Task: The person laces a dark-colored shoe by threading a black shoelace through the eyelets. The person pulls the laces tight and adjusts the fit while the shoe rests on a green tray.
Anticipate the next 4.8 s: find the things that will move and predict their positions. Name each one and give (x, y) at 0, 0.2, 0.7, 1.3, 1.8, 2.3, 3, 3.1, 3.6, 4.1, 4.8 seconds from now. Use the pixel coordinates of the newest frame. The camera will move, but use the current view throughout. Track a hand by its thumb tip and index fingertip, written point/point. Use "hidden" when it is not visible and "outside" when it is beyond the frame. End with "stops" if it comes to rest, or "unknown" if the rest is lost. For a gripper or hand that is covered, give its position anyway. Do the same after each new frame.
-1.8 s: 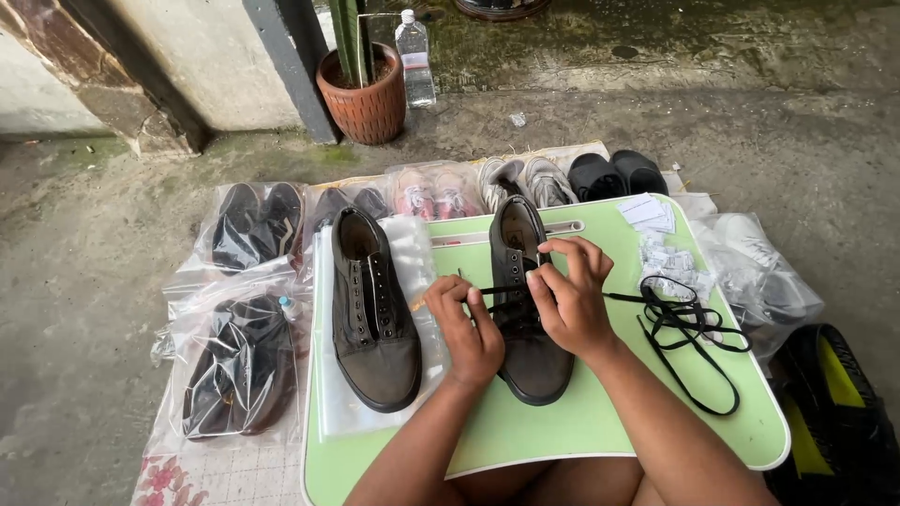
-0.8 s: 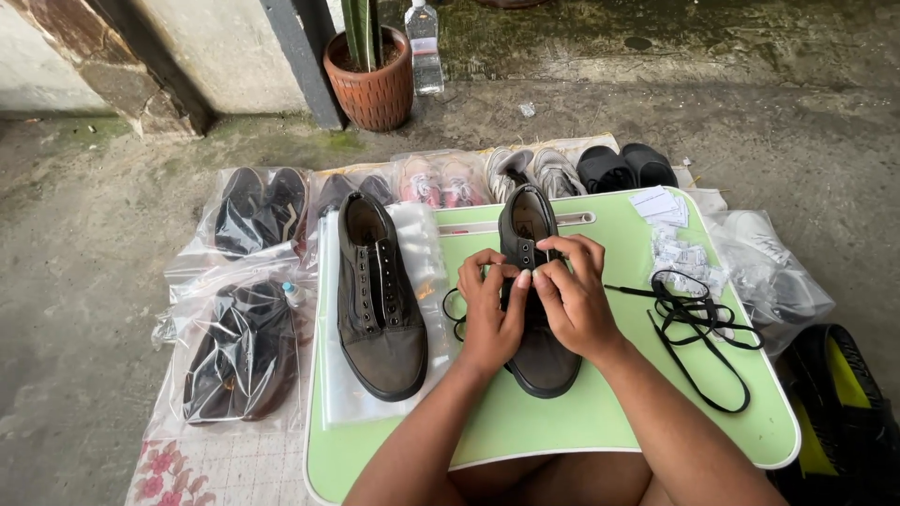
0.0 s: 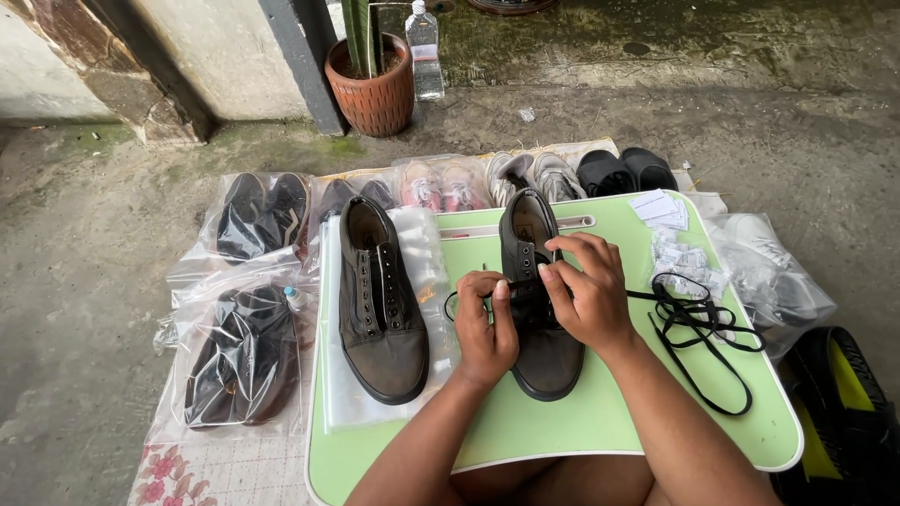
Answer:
black shoelace: (517, 288) (520, 285) (525, 288) (539, 300) (533, 301) (534, 288) (536, 283) (534, 283) (521, 276) (526, 286) (527, 283)
left hand: (499, 286)/(504, 293) (494, 279)/(505, 285) (485, 268)/(493, 270) (505, 271)/(511, 279) (505, 271)/(503, 275) (489, 268)/(495, 269) (499, 268)/(494, 248) (520, 274)/(518, 254) (471, 275)/(471, 281) (510, 272)/(507, 279) (519, 272)/(509, 281)
right hand: (542, 267)/(550, 281) (542, 269)/(548, 279) (578, 328)/(583, 286) (598, 344)/(595, 349) (570, 398)/(558, 335) (564, 269)/(560, 254) (540, 266)/(540, 282) (539, 268)/(536, 281) (542, 261)/(547, 283) (538, 271)/(542, 285) (550, 259)/(533, 273)

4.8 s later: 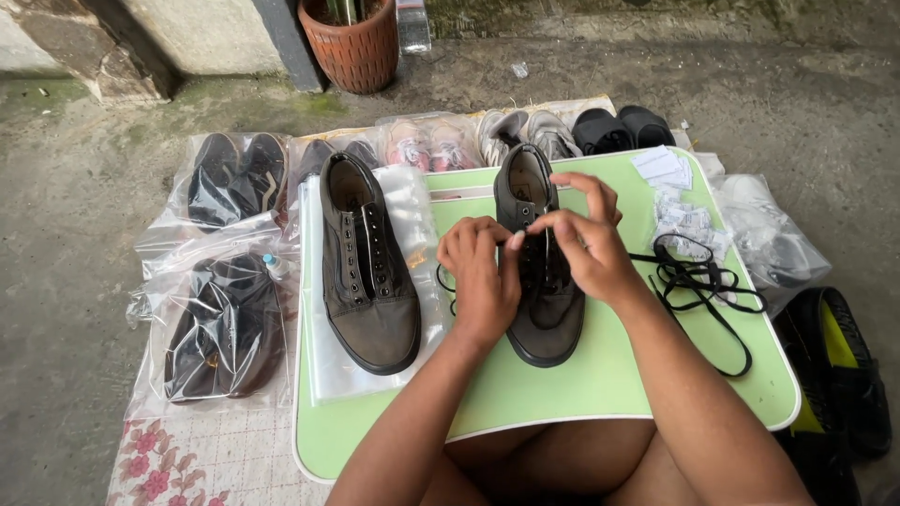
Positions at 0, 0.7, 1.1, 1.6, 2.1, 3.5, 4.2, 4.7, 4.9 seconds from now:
black shoelace: (529, 247) (526, 247) (522, 249) (519, 241) (507, 232) (529, 249) (530, 247) (517, 239) (532, 245)
left hand: (520, 236)/(509, 245) (515, 235)/(512, 243) (507, 235)/(507, 240) (486, 231)/(480, 205) (465, 228)/(472, 229) (519, 237)/(515, 246) (524, 240)/(519, 246) (484, 232)/(489, 241) (526, 238)/(523, 227)
right hand: (555, 222)/(535, 237) (533, 236)/(524, 234) (529, 241)/(520, 219) (539, 233)/(533, 245) (541, 231)/(541, 246) (539, 237)/(545, 253) (536, 239)/(543, 251) (541, 232)/(548, 245) (541, 233)/(544, 246)

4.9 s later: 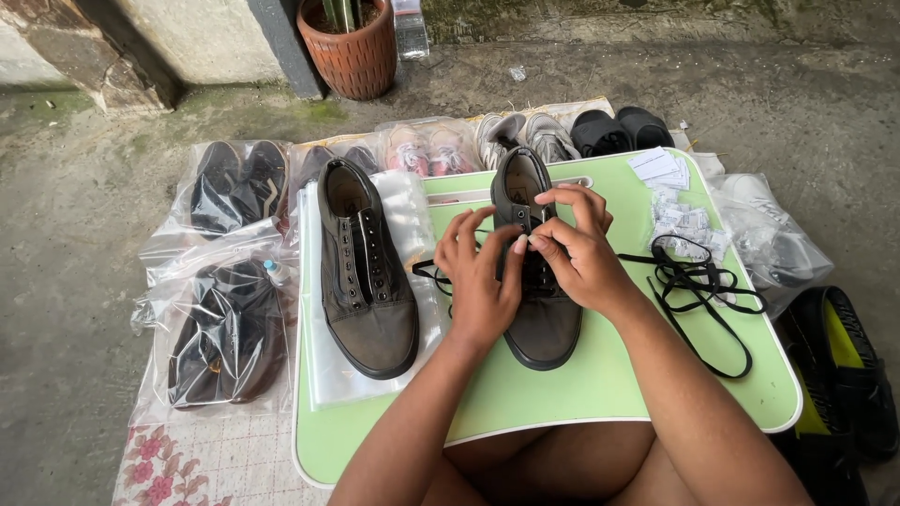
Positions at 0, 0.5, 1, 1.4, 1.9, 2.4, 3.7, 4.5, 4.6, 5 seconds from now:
left hand: (519, 241)/(516, 229) (490, 239)/(497, 254) (534, 261)/(511, 251) (501, 237)/(501, 244) (496, 233)/(493, 242) (514, 244)/(508, 239) (531, 247)/(525, 243) (522, 243)/(516, 236) (527, 246)/(517, 233) (487, 238)/(488, 230)
right hand: (534, 235)/(538, 248) (557, 223)/(540, 239) (552, 260)/(535, 234) (547, 258)/(548, 242) (544, 243)/(545, 244) (543, 243)/(543, 251) (562, 227)/(539, 210) (585, 235)/(543, 228) (581, 238)/(540, 231) (576, 229)/(540, 213)

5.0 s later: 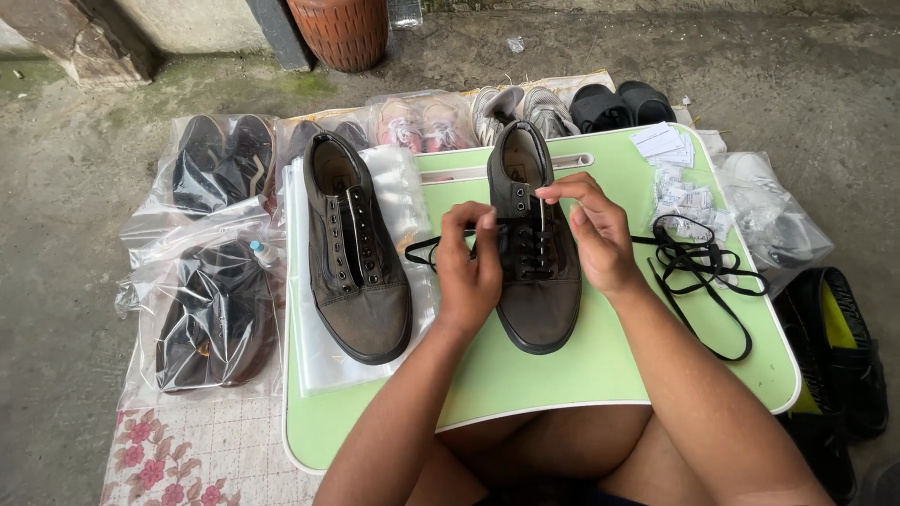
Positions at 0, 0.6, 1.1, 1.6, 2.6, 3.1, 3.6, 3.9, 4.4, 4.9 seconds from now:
black shoelace: (517, 228) (512, 225) (539, 231) (531, 221) (533, 234) (582, 223) (610, 230) (544, 242) (546, 235) (601, 186)
left hand: (483, 218)/(485, 211) (476, 216)/(471, 193) (535, 235)/(546, 201) (530, 238)/(519, 210) (515, 226)/(520, 200) (499, 230)/(507, 212) (473, 198)/(468, 194) (526, 220)/(509, 229) (511, 220)/(515, 246) (580, 178)/(581, 225)
right hand: (577, 209)/(539, 192) (566, 205)/(530, 174) (548, 199)/(540, 186) (562, 203)/(541, 202) (542, 221)/(547, 224) (727, 161)/(677, 199) (697, 131)/(703, 143) (543, 232)/(565, 222) (580, 215)/(598, 235) (611, 143)/(609, 174)

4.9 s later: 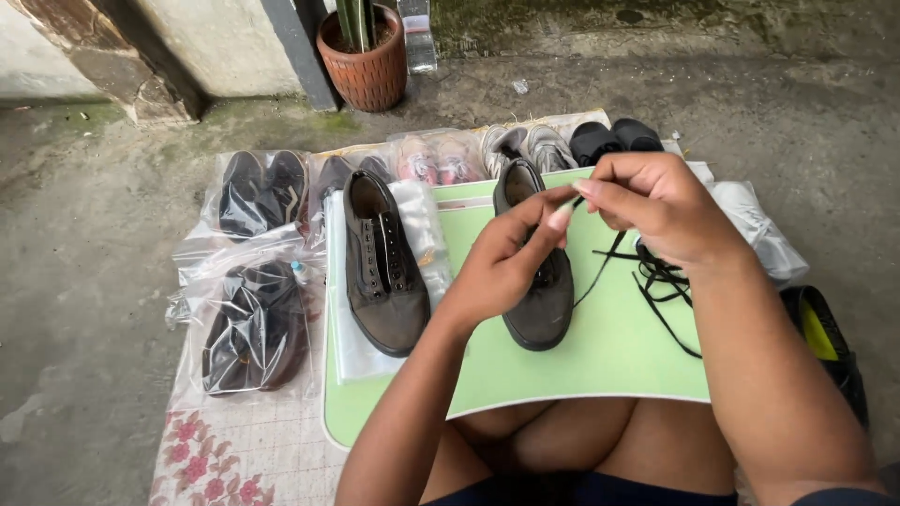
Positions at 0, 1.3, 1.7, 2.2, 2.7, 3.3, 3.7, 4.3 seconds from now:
black shoelace: (577, 218) (508, 210) (539, 250) (541, 254) (539, 264) (558, 274) (595, 222) (564, 198)
left hand: (559, 213)/(562, 247) (465, 170)/(465, 189) (528, 247)/(510, 247) (538, 265)/(531, 271) (535, 281)/(527, 297) (531, 263)/(525, 235) (552, 247)/(545, 253) (559, 287)/(561, 303)
right hand: (584, 187)/(584, 209) (543, 223)/(538, 210) (560, 235)/(571, 236) (550, 257)/(557, 267) (544, 272)/(542, 254) (557, 246)/(574, 266) (635, 181)/(637, 219) (554, 153)/(554, 158)

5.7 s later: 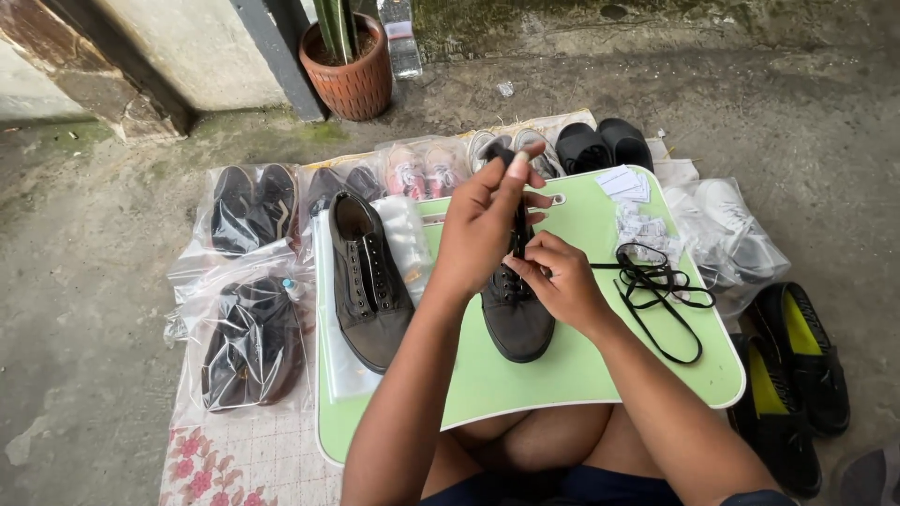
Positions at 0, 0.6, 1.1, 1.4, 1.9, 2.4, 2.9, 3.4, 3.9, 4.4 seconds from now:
black shoelace: (517, 246) (523, 258) (519, 264) (518, 276) (522, 294) (525, 295) (512, 292) stops
left hand: (521, 161)/(542, 188) (515, 268)/(536, 304) (508, 286)/(520, 305) (482, 292)/(481, 269) (475, 295)/(483, 317) (520, 303)/(523, 326) (501, 309)/(479, 288) (510, 316)/(504, 335) (499, 314)/(491, 294) (507, 315)/(504, 340)
right hand: (511, 257)/(524, 272) (537, 269)/(531, 281) (541, 251)/(533, 251) (516, 277)/(515, 289) (555, 277)/(554, 296) (528, 295)/(525, 317) (541, 297)/(529, 291) (544, 296)/(532, 289) (530, 306)/(517, 305) (533, 301)/(526, 298)

